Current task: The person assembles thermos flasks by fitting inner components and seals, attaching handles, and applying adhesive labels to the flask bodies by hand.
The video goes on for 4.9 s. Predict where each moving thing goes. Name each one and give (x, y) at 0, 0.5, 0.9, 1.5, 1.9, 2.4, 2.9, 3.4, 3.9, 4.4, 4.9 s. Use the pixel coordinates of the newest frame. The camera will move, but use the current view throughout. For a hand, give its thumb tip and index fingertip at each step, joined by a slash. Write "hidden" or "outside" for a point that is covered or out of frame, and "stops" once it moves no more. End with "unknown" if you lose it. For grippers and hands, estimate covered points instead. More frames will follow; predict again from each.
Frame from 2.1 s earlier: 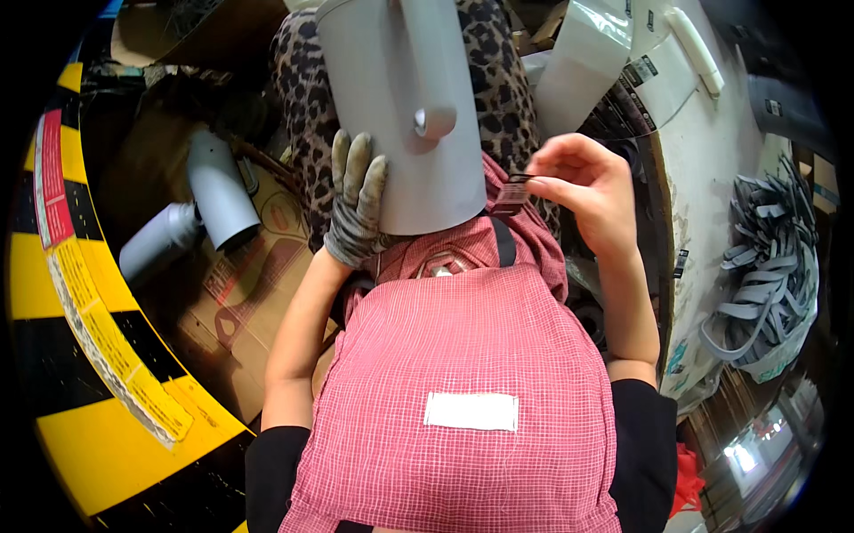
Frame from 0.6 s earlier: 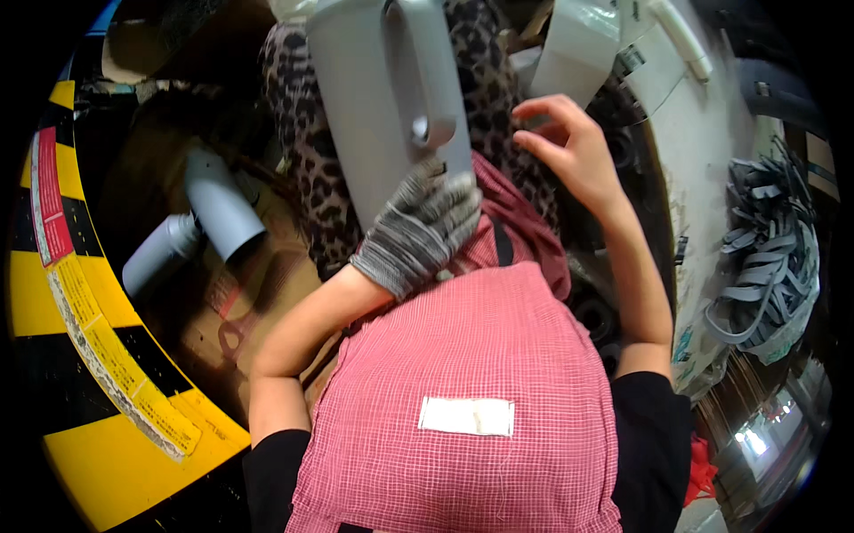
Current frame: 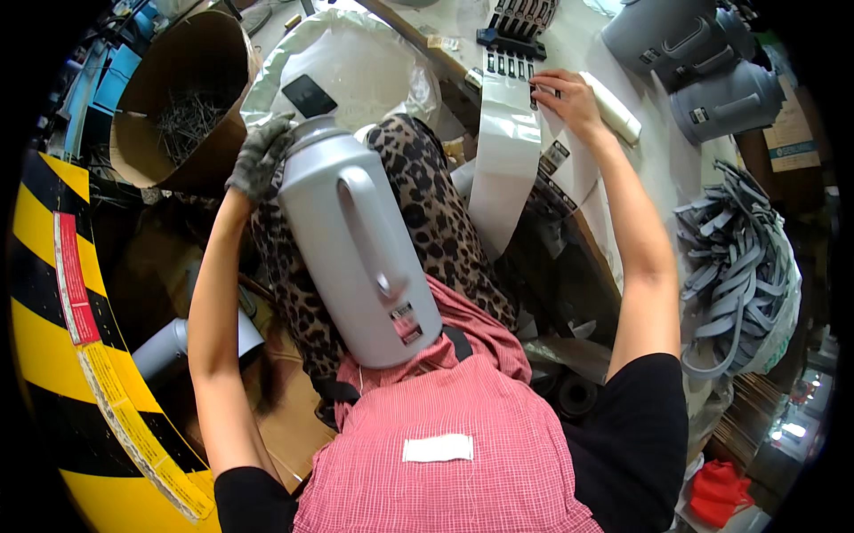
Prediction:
grey thermos flask body: (356, 247) (352, 249) (347, 235) (350, 235) (352, 237) (353, 238) (320, 271) (274, 210) (308, 180) (400, 248) (409, 267)
narrow black brand label: (531, 93) (535, 97) (400, 195) (338, 181) (342, 180) (332, 187) (238, 274) (258, 290) (274, 301) (286, 310) (288, 312)
round grey base cap: hidden hidden hidden hidden hidden hidden hidden (546, 399) (494, 322) (607, 286) (574, 250)
left hand: (284, 136)/(292, 118) (291, 115)/(298, 109) (277, 223)/(307, 197) (320, 176)/(317, 173) (324, 177)/(313, 182) (307, 175)/(291, 144) (208, 168)/(233, 114) (159, 153)/(169, 121) (235, 228)/(227, 201) (282, 254)/(269, 232) (173, 306)/(185, 275)
right hand: (538, 88)/(537, 74) (536, 88)/(536, 82) (405, 205)/(406, 194) (351, 177)/(356, 170) (354, 177)/(361, 171) (349, 172)/(348, 131) (561, 322)/(557, 324) (539, 408)/(563, 389) (504, 347)/(507, 323) (590, 369)/(615, 319) (596, 281)/(584, 237)

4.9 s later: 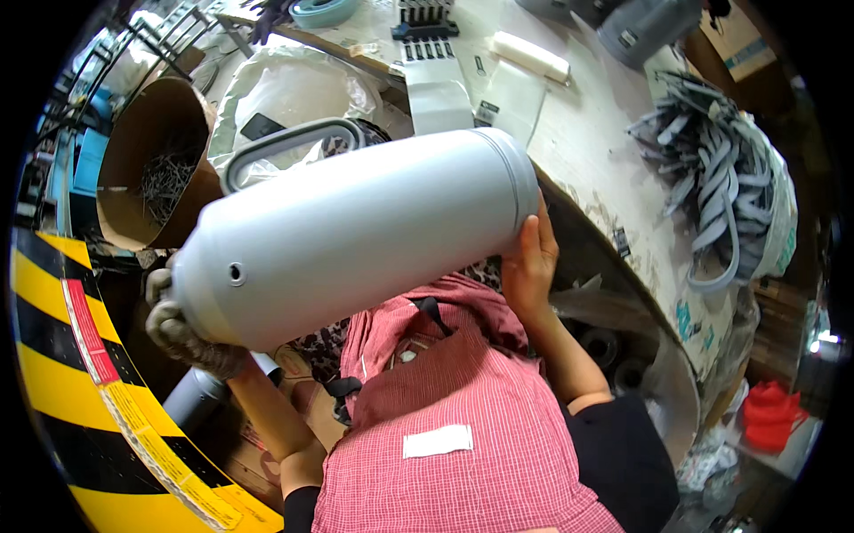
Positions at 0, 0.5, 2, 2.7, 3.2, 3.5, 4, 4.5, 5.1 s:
grey thermos flask body: (354, 233) (389, 235) (286, 261) (262, 274) (292, 323) (293, 309) (349, 327) (334, 338) (284, 186)
narrow black brand label: (280, 317) (273, 307) (220, 301) hidden hidden hidden hidden hidden hidden
round grey base cap: (520, 187) (544, 240) (399, 287) (369, 232) hidden hidden hidden hidden hidden
grey U-shaped carry handle: (721, 280) (721, 280) (731, 260) (803, 205) (247, 115) (280, 122) (276, 193) (246, 215) (211, 319)
left hand: (172, 318)/(180, 292) (209, 237)/(204, 214) (159, 254)/(153, 211) (186, 340)/(141, 282) (357, 378)/(258, 340) (332, 363)/(267, 342) (286, 277)/(290, 261) (269, 304)/(274, 266) (254, 252)/(243, 216)
right hand: (548, 207)/(530, 174) (644, 185)/(592, 116) (731, 266)/(731, 257) (722, 211)/(729, 194) (383, 158)/(391, 77) (386, 160)/(390, 105) (421, 190)/(414, 136) (428, 205)/(414, 164) (330, 123)/(311, 135)

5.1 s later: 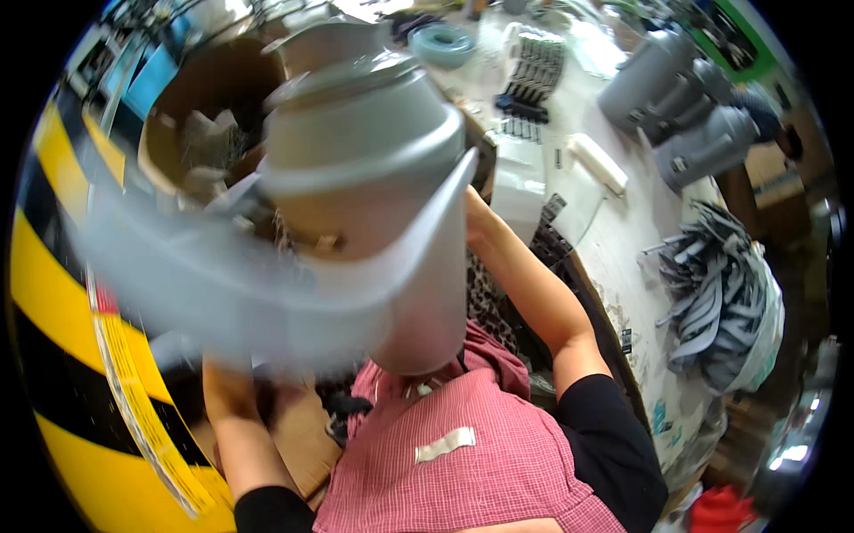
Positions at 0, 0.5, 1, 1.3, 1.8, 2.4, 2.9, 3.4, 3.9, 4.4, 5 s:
grey thermos flask body: (380, 207) (694, 141) (671, 145) stops
grey thermos flask body: (234, 337) (234, 337) (234, 337) (234, 337) (234, 337) (229, 332) (201, 283) (361, 266) (356, 325) (191, 80) (273, 258)
grey U-shaped carry handle: (254, 300) (728, 178) hidden hidden hidden hidden hidden hidden hidden hidden (695, 166)
thin white plastic strip: hidden hidden hidden hidden hidden hidden hidden (430, 273) (412, 384) hidden hidden
left hand: (328, 255)/(333, 218) (352, 280)/(341, 271) (351, 266)/(352, 265) (361, 279)/(362, 276) (261, 303)/(259, 289) (229, 370)/(241, 359) (177, 335)/(179, 321) (357, 303)/(324, 196) (390, 218)/(362, 173) (203, 156)/(193, 159) (236, 279)/(198, 249)
right hand: (436, 167)/(413, 169) (701, 167)/(712, 170) (470, 231)/(469, 210) (411, 278)/(408, 270) (480, 213)/(475, 206) (352, 325)/(340, 296) (363, 217)/(354, 184) (398, 294)/(376, 208) (399, 361)/(397, 325) (394, 110)/(381, 79) (468, 203)/(461, 201)

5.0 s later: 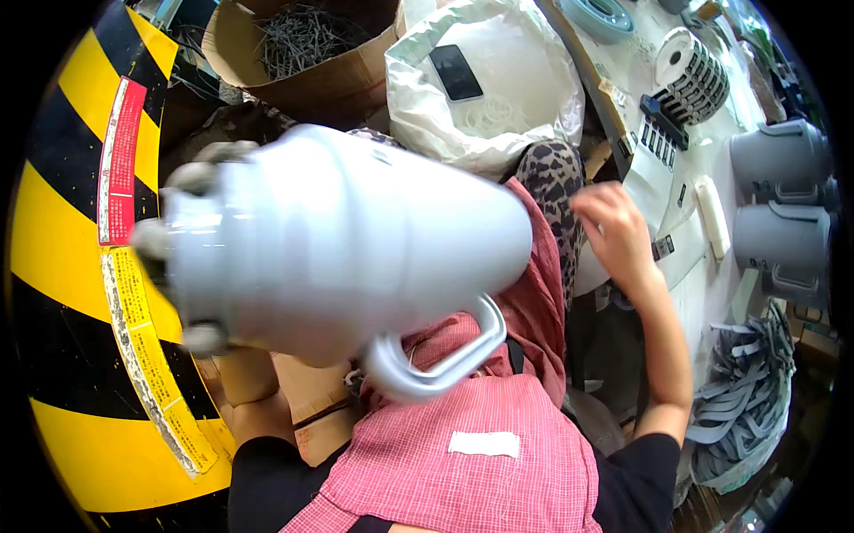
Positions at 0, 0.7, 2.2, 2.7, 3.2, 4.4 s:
grey thermos flask body: (354, 247) (473, 284) (508, 282) (459, 288) (460, 232) (471, 239)
black barcode label: hidden hidden hidden hidden (671, 246) (485, 324)
left hand: (292, 259)/(240, 202) (345, 339)/(385, 278) (509, 301)/(477, 270) (428, 302)/(413, 261) (432, 98)/(444, 100) (461, 323)/(486, 311)
right hand: (585, 208)/(579, 202) (513, 87)/(509, 79) (535, 290)/(539, 284) (665, 253)/(672, 241) (669, 245)/(675, 242) (511, 307)/(531, 309)

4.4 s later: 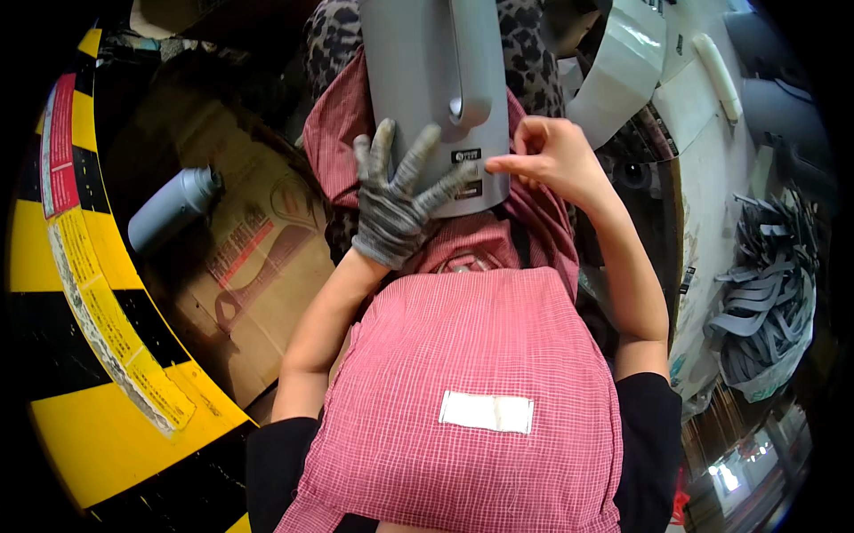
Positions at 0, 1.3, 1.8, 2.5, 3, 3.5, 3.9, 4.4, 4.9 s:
grey thermos flask body: (438, 93) (452, 73) (452, 73) (452, 73) (452, 73) (452, 73) (442, 57) (447, 62) (437, 99)
black barcode label: (467, 173) (465, 175) (465, 175) (465, 175) (465, 175) (465, 175) (448, 194) (504, 195) hidden
left hand: (443, 190)/(469, 168) (618, 51)/(634, 29) (619, 51)/(632, 29) (612, 56)/(635, 34) (613, 58)/(636, 34) (616, 55)/(643, 32) outside outside outside
right hand: (499, 159)/(525, 159) outside unknown

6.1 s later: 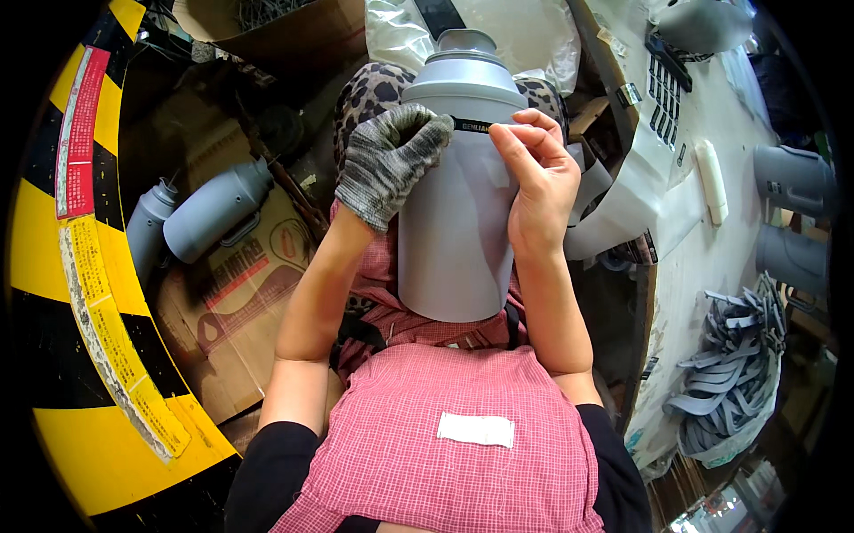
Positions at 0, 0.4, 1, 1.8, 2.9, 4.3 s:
grey thermos flask body: (458, 187) (451, 181) (451, 187) (458, 184) (377, 180) (569, 271)
round grey base cap: hidden hidden hidden hidden (521, 365) (665, 331)
left hand: (449, 125)/(450, 134) (414, 103)/(426, 121) (443, 108)/(436, 105) (407, 93)/(390, 84) outside (315, 232)/(333, 168)
right hand: (495, 132)/(499, 128) (485, 125)/(493, 123) (476, 116)/(488, 118) (513, 107)/(541, 84) (523, 360)/(529, 369) (645, 336)/(648, 309)

